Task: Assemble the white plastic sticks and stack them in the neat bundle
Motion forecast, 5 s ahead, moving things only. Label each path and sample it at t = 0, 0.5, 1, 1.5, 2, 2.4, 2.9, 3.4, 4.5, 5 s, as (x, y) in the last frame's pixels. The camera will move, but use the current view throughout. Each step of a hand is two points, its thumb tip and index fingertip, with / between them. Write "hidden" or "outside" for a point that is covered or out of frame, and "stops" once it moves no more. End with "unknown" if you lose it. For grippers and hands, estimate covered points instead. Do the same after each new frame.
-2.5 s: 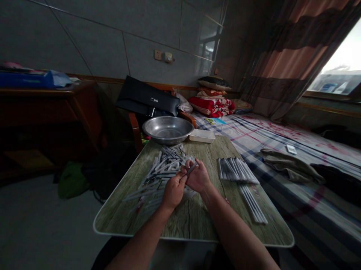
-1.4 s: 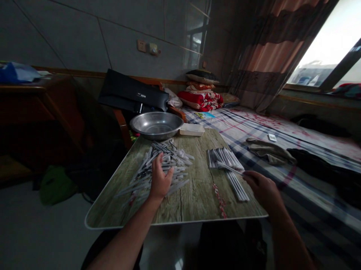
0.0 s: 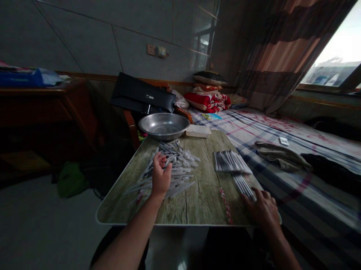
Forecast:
white plastic pen stick: hidden hidden hidden hidden hidden hidden hidden (170, 164) (174, 165) (180, 167)
thin pen refill: hidden hidden hidden hidden hidden (177, 165) (181, 160) (185, 159) (189, 157) (186, 161)
left hand: (170, 163)/(161, 152) (157, 159)/(150, 154) (153, 160)/(146, 155) (154, 161)/(148, 156) (153, 160)/(147, 155) (157, 162)/(155, 156) (168, 172)/(173, 168) (172, 167)/(176, 164) (175, 166)/(178, 162) (179, 170)/(183, 170)
right hand: (243, 193)/(251, 188) (186, 169)/(179, 169) (179, 171)/(175, 171) (179, 174)/(176, 173) (177, 171)/(175, 172) (179, 165)/(177, 167) (184, 163)/(182, 158) (196, 153)/(194, 154) (200, 152)/(200, 154) (191, 155)/(195, 150)

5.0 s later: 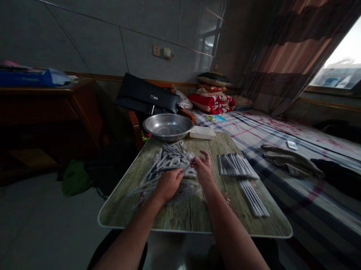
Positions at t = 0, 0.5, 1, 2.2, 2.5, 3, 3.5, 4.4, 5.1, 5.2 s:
white plastic pen stick: (184, 170) (169, 160) (160, 162) (159, 162) (158, 163) (158, 161) (158, 161) (180, 165) (181, 168) (182, 168)
left hand: (183, 173)/(187, 173) (171, 165)/(168, 151) (164, 172)/(160, 150) (164, 162)/(161, 153) (164, 162)/(161, 153) (162, 160)/(159, 152) (164, 160)/(161, 152) (181, 171)/(183, 164) (179, 174)/(185, 169) (180, 174)/(185, 169)
right hand: (196, 158)/(200, 153) (191, 160)/(188, 158) (183, 168)/(180, 158) (180, 172)/(176, 171) (184, 168)/(182, 167) (174, 168)/(170, 169) (169, 164)/(169, 166) (185, 164)/(184, 162) (185, 163)/(189, 172) (187, 162)/(189, 171)

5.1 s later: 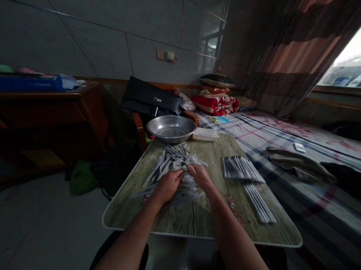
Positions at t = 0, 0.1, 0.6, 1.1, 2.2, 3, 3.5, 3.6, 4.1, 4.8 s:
white plastic pen stick: (184, 171) (185, 171) (184, 171) (183, 172) (184, 172) (177, 171) (176, 170) (177, 169) (178, 169) (180, 172)
left hand: (182, 177)/(188, 172) (183, 176)/(188, 172) (182, 176)/(187, 172) (182, 176)/(185, 173) (180, 175)/(185, 172) (167, 162)/(165, 162) (165, 161)/(162, 162) (165, 161)/(163, 161) (171, 163)/(169, 164) (174, 163)/(170, 165)
right hand: (188, 166)/(192, 175) (190, 164)/(192, 174) (188, 167)/(190, 174) (186, 167)/(190, 176) (187, 167)/(190, 175) (187, 175)/(186, 173) (183, 173)/(183, 172) (183, 172)/(183, 171) (182, 173)/(182, 175) (182, 172)/(183, 175)

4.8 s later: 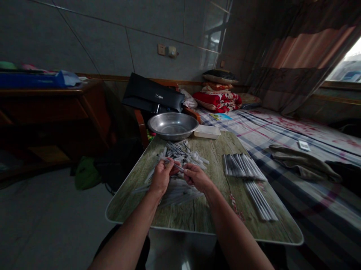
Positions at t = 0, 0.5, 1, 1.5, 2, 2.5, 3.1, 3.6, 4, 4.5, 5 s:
white plastic pen stick: (180, 169) (180, 166) (260, 186) (269, 198) (267, 200) (267, 200) (267, 200) (267, 200) hidden hidden hidden
white plastic pen stick: hidden hidden hidden hidden hidden hidden hidden (176, 171) (179, 167) (172, 154) (166, 161)
left hand: (175, 160)/(171, 161) (174, 159)/(174, 158) (172, 160)/(171, 159) (172, 162)/(170, 159) (171, 161)/(169, 158) (166, 159)/(164, 157) (164, 158)/(162, 156) (165, 158)/(163, 156) (178, 164)/(177, 161) (172, 159)/(171, 158) (168, 160)/(165, 158)
right hand: (183, 169)/(184, 171) (183, 170)/(185, 171) (267, 198)/(265, 200) (276, 208)/(273, 208) (268, 205)/(271, 206) (206, 184)/(203, 182) (185, 158)/(183, 160) (182, 173)/(181, 172) (180, 161)/(181, 163) (184, 173)/(181, 173) (186, 171)/(184, 169)

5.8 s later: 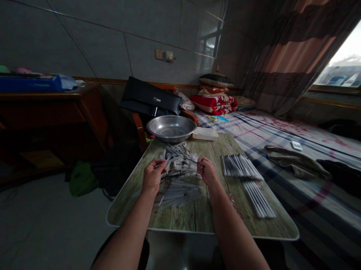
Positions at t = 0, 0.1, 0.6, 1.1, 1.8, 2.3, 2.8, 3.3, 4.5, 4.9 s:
white plastic pen stick: (165, 161) (164, 163) (168, 163) (174, 169) (158, 161) (159, 161) (163, 163) stops
thin pen refill: (191, 160) (191, 162) (183, 165) (179, 169) hidden hidden hidden hidden hidden hidden
left hand: (167, 163)/(164, 162) (168, 163)/(165, 163) (172, 164)/(169, 162) (172, 164)/(171, 164) (156, 161)/(157, 160) (157, 162)/(158, 161) (165, 160)/(163, 161) (166, 161)/(164, 161) (170, 162)/(167, 161) (170, 162)/(167, 161)
right hand: (200, 165)/(200, 163) (200, 165)/(200, 163) (191, 168)/(190, 164) (185, 169)/(183, 168) (173, 175)/(167, 175) (181, 171)/(178, 172) (180, 165)/(181, 162) (181, 165)/(181, 163) (182, 163)/(181, 168) unknown

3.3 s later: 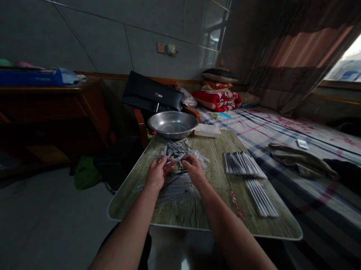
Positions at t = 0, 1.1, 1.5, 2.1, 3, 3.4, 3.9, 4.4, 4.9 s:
white plastic pen stick: (165, 160) (167, 159) (166, 159) (165, 159) (160, 161) (167, 156) (175, 165) (177, 168) (178, 167)
thin pen refill: hidden hidden hidden hidden (179, 173) (181, 172) (189, 158) (188, 161) (187, 163)
left hand: (168, 157)/(165, 157) (171, 158)/(168, 158) (171, 159)/(168, 158) (171, 158)/(168, 158) (162, 155)/(163, 154) (170, 158)/(170, 156) (181, 167)/(181, 163) (183, 170)/(184, 167) (184, 170)/(184, 168)

